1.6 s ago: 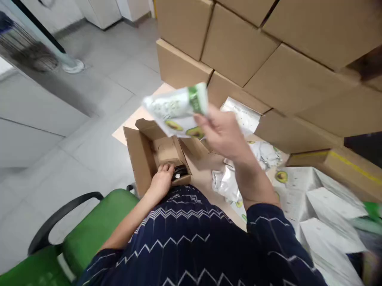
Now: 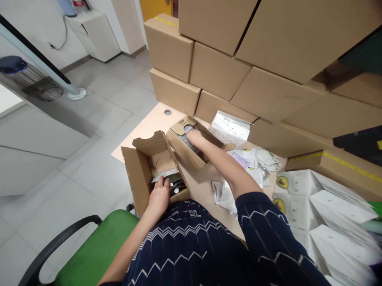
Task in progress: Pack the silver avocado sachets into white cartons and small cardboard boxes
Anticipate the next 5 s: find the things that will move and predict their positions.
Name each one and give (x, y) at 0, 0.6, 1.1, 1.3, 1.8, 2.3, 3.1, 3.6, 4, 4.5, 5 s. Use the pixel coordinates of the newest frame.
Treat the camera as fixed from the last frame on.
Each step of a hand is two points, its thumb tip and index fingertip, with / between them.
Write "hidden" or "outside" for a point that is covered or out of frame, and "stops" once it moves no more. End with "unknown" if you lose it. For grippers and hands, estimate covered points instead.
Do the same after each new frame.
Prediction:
silver avocado sachet: (186, 139) (194, 145) (172, 129) (148, 169) (154, 176) (161, 174) stops
silver avocado sachet: hidden hidden hidden hidden hidden hidden (194, 143) (147, 160) (155, 169) (162, 165) (162, 165)
left hand: (169, 186)/(168, 180) (169, 187)/(169, 181) (169, 187)/(170, 182) (169, 187)/(169, 182) (169, 187)/(167, 179) (170, 186)/(168, 178) (170, 186)/(168, 179) (170, 186)/(168, 178) (170, 186)/(166, 176) (170, 185)/(165, 172) (170, 185)/(165, 172)
right hand: (191, 139)/(189, 136) (200, 144)/(199, 144) (191, 135)/(187, 139) (163, 166)/(160, 167) (162, 175)/(161, 174) (173, 134)/(178, 139) (203, 140)/(202, 142) (160, 162)/(156, 162) (162, 171)/(162, 169) (163, 137)/(168, 144) (191, 136)/(187, 131)

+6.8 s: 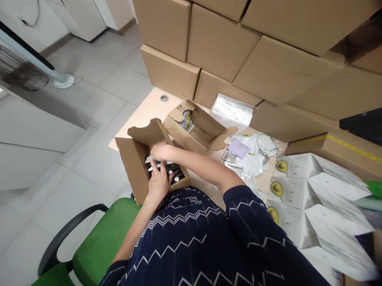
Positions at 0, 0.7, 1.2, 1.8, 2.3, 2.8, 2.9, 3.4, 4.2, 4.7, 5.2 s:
small cardboard box with barcode flap: (196, 128) (196, 128) (196, 128) (196, 128) (196, 128) (196, 128) (196, 128) (196, 128) (196, 128) (196, 128) (194, 119)
plain silver sachet: hidden (232, 178) (199, 167) (142, 148) (150, 156) (158, 149) (158, 149) (158, 149) hidden hidden hidden
silver avocado sachet: hidden hidden hidden hidden hidden (184, 124) (186, 124) (190, 124) (145, 151) (154, 146) (154, 146)
right hand: (153, 159)/(153, 158) (234, 172)/(235, 161) unknown

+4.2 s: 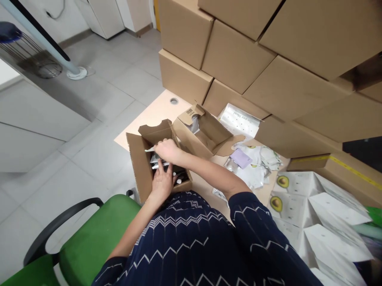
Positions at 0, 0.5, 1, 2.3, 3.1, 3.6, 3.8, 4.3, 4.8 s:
silver avocado sachet: (153, 149) (162, 145) stops
silver avocado sachet: hidden hidden hidden (203, 142) (208, 133) (169, 176) (162, 176) (167, 168) hidden
left hand: (174, 175)/(170, 163) (175, 175)/(171, 162) (174, 175)/(171, 163) (169, 172)/(168, 159) (167, 168)/(165, 168) (140, 170)/(152, 163) (144, 171)/(152, 162) (162, 171)/(162, 162) (172, 155)/(169, 150)
right hand: (161, 152)/(160, 152) (194, 124)/(196, 127) (192, 116)/(184, 111) (206, 141)/(204, 141) (227, 130)/(214, 130) (185, 170)/(176, 174) (171, 174)/(169, 176) (168, 176)/(167, 177) (171, 183)/(173, 183)

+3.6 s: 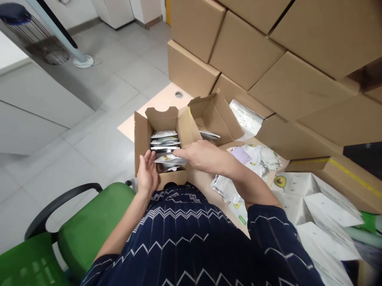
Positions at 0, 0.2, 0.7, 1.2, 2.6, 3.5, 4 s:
silver avocado sachet: (209, 134) (209, 134) (209, 134) (209, 134) (248, 174) (181, 126) hidden
left hand: (141, 154)/(153, 150) (146, 155)/(153, 149) (162, 157)/(163, 150) (173, 144)/(170, 140) (177, 156)/(182, 148) (168, 175)/(176, 163) (160, 175)/(162, 168)
right hand: (185, 155)/(176, 159) (172, 159)/(169, 162) (168, 164)/(167, 165) (170, 170)/(172, 170) (257, 172)/(265, 180) (186, 122)/(190, 130) unknown

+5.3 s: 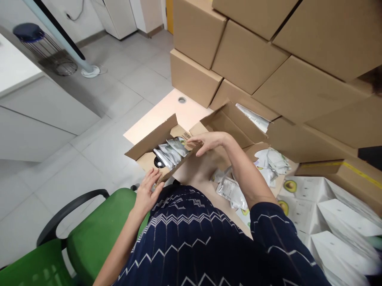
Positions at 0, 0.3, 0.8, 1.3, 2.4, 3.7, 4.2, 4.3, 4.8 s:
small cardboard box with yellow tape: (165, 153) (165, 153) (168, 154) (165, 150) (192, 97) stops
small cardboard box with barcode flap: (232, 130) (232, 130) (232, 130) (230, 133) (268, 152) (186, 143) (204, 151) (209, 152) (239, 165)
silver avocado sachet: hidden hidden hidden hidden hidden (217, 160) (223, 155) (237, 160) (259, 163)
left hand: (163, 183)/(162, 174) (155, 172)/(128, 161) (162, 179)/(151, 164) (163, 170)/(155, 155) (185, 102)/(186, 89) (162, 152)/(159, 150) unknown
right hand: (196, 155)/(185, 143) (187, 141)/(185, 134) (185, 142)/(188, 130) (209, 153)/(215, 136) (253, 188)/(244, 182) (201, 171)/(205, 162) (226, 159)/(223, 154) (242, 158)/(240, 153) (262, 175)/(263, 163)

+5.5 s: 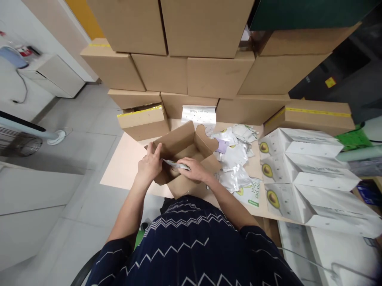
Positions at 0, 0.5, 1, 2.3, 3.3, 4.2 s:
small cardboard box with barcode flap: (185, 157) (185, 164) (185, 160) (174, 167) (166, 168) (172, 160)
silver avocado sachet: (176, 165) (177, 165) (166, 170) (163, 174) stops
left hand: (161, 161)/(161, 145) (160, 162)/(156, 151) (158, 161)/(158, 154) (154, 180)/(147, 165) (144, 183)/(136, 170) (151, 174)/(143, 162)
right hand: (180, 169)/(176, 165) (183, 164)/(185, 168) (172, 174)/(169, 174) (200, 125)/(207, 112) (209, 119)/(210, 110) (199, 124)/(199, 118)

